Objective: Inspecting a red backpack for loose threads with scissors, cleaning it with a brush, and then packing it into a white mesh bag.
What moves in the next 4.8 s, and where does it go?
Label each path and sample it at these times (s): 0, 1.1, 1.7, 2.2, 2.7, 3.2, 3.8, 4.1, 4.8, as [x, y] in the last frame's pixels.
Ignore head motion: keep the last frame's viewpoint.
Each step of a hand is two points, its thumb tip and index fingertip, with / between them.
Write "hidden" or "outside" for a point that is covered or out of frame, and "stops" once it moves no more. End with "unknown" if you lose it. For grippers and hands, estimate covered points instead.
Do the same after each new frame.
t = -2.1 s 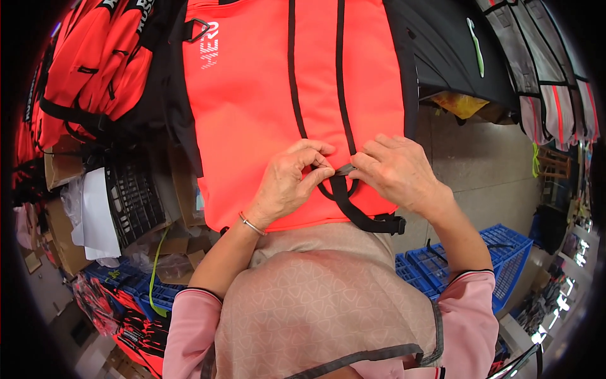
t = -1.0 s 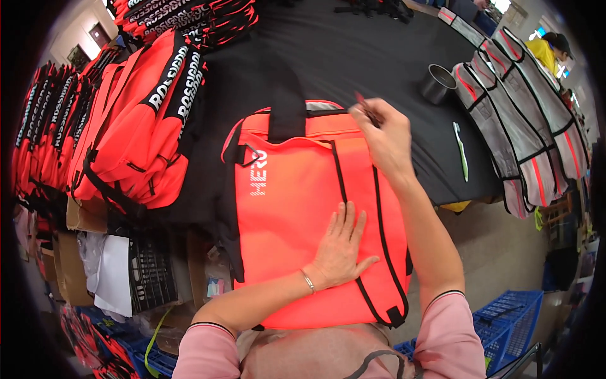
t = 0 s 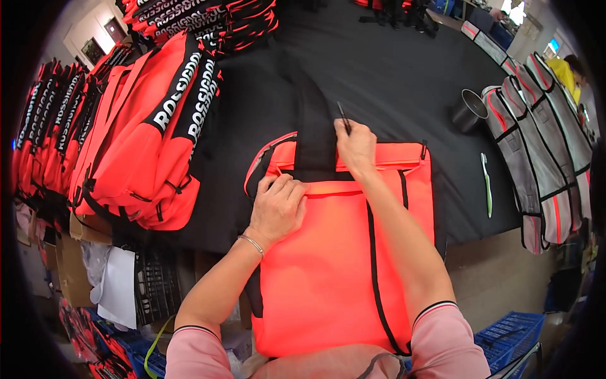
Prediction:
red HERO backpack: [343, 242] [344, 245] [381, 268] [374, 288] [351, 264] [348, 258] [348, 255] [347, 253] [342, 260]
black thread snips: [345, 121] [312, 157] [394, 211] [427, 251] [370, 265] [389, 300] [382, 302] [384, 300] [415, 290]
left hand: [303, 197]/[304, 188] [256, 114]/[272, 118] [332, 252]/[335, 241] [372, 287]/[368, 239] [353, 304]/[355, 288] [354, 299]/[357, 291] [352, 302]/[357, 293] [351, 301]/[357, 293] [309, 335]/[291, 310]
right hand: [338, 121]/[341, 126] [308, 154]/[313, 146] [384, 199]/[390, 178] [405, 245]/[401, 257] [356, 262]/[359, 275] [385, 305]/[390, 294] [377, 305]/[381, 299] [378, 303]/[382, 297] [402, 290]/[411, 274]

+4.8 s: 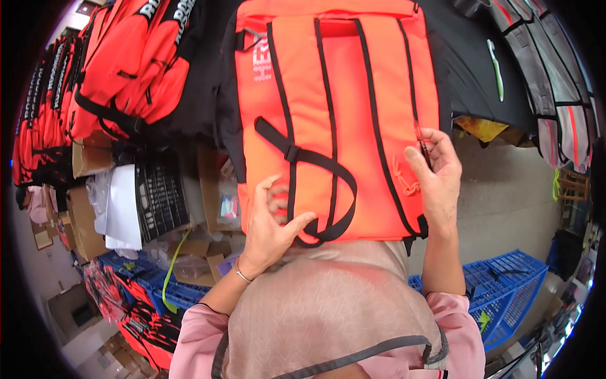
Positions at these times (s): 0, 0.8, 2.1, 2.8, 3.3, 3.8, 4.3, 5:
black thread snips: [423, 150] [367, 160] [352, 170] [342, 166] [377, 197] [342, 217] [370, 202] [403, 188]
left hand: [304, 208]/[284, 178] [327, 232]/[333, 201] [320, 187]/[334, 186] [328, 186]/[337, 184] [333, 179]/[341, 179] [337, 185]/[345, 187] [335, 177]/[345, 179] [345, 198]/[352, 187]
right hand: [407, 146]/[417, 132] [349, 166]/[356, 153] [334, 180]/[342, 174] [333, 176]/[339, 176] [361, 199]/[364, 184] [352, 216]/[348, 204] [375, 211]/[379, 187] [378, 202]/[395, 158]

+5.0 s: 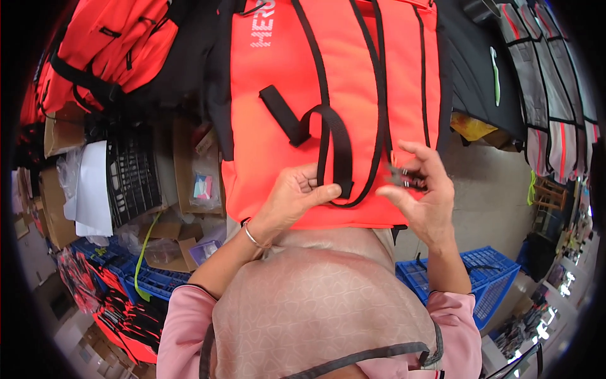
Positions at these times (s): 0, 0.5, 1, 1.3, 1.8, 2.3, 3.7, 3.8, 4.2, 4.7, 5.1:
red HERO backpack: [331, 90] [339, 96] [339, 100] [338, 99] [342, 102] [339, 102] [333, 95] stops
black thread snips: [405, 178] [337, 245] [337, 240] [361, 242] [365, 133] [352, 126] [366, 140] [365, 140] [362, 139] [370, 134] [383, 135]
left hand: [340, 184]/[347, 172] [342, 191]/[342, 186] [342, 191]/[347, 175] [342, 192]/[347, 177] [318, 181]/[329, 180] [317, 180]/[319, 185] [338, 136]/[323, 149] [338, 137]/[323, 149] [340, 139]/[325, 149] [341, 138]/[326, 148] [337, 137]/[329, 144]
right hand: [377, 190]/[400, 147] [347, 229]/[330, 211] [347, 228]/[334, 212] [358, 225]/[348, 206] [347, 135]/[343, 110] [339, 130]/[332, 115] [367, 148]/[380, 131] [366, 148]/[379, 132] [373, 143]/[378, 136] [375, 140]/[383, 136] [373, 141]/[386, 125]

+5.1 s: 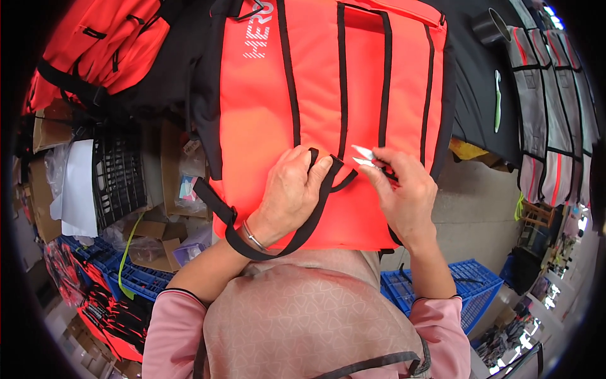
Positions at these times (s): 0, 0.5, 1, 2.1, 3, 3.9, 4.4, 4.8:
red HERO backpack: [327, 116] [327, 116] [327, 108] [326, 114] [321, 113] [327, 104] [322, 101] [322, 101]
black thread snips: [375, 161] [322, 220] [337, 150] [466, 86] [466, 86] [466, 86] [463, 79] [469, 86]
left hand: [327, 161]/[318, 166] [317, 151]/[318, 176] [317, 184]/[305, 193] [328, 166]/[313, 182] [315, 191]/[314, 196] [171, 178]/[208, 156] [316, 85]/[306, 33] [317, 78]/[310, 26]
right hand: [364, 168]/[379, 153] [330, 204]/[320, 192] [332, 152]/[334, 146] [344, 194]/[337, 181] [351, 214]/[366, 172] [270, 187]/[265, 142] [460, 85]/[461, 75] [466, 99]/[468, 85]

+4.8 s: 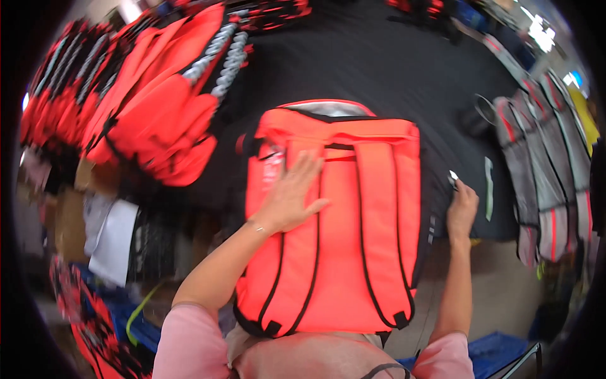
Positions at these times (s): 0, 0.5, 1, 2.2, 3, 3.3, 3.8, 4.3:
black thread snips: [454, 182] [448, 149] [442, 149] stops
green and white toothbrush: [490, 188] [490, 188] [493, 182] [493, 111] [433, 134] [373, 148] [376, 145] [411, 148]
left hand: [326, 202]/[319, 158] [318, 205]/[310, 162] [331, 202]/[322, 159] [314, 204]/[305, 160] [382, 205]/[372, 159] [386, 216]/[375, 170] stops
right hand: [456, 192]/[457, 178] [464, 152]/[469, 145] [495, 201]/[497, 189] [499, 122]/[498, 124] [448, 149]/[444, 140] [388, 156]/[387, 149] [398, 153]/[396, 150] [431, 156]/[432, 155]

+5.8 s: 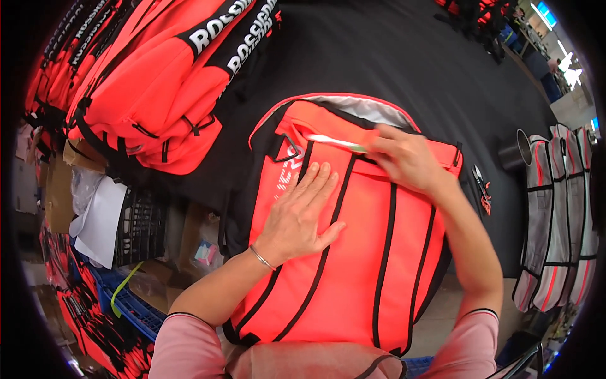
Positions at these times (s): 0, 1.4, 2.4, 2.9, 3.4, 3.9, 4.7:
red HERO backpack: [346, 227] [346, 227] [335, 249] [346, 257] [358, 243] [344, 224] [348, 231]
green and white toothbrush: [346, 144] [352, 146] [307, 173] [373, 124] [373, 133] [450, 149] [473, 257]
left hand: [340, 223]/[336, 174] [336, 219]/[333, 182] [265, 262]/[242, 228] [282, 318]/[275, 266] [279, 304]/[273, 280] [259, 283]/[239, 247] [246, 237]/[242, 228]
right hand: [373, 156]/[373, 151] [384, 159]/[384, 154] [276, 209]/[297, 225] [330, 150]/[345, 168] [335, 153]/[352, 169] [409, 185]/[405, 182] [445, 268]/[441, 270]

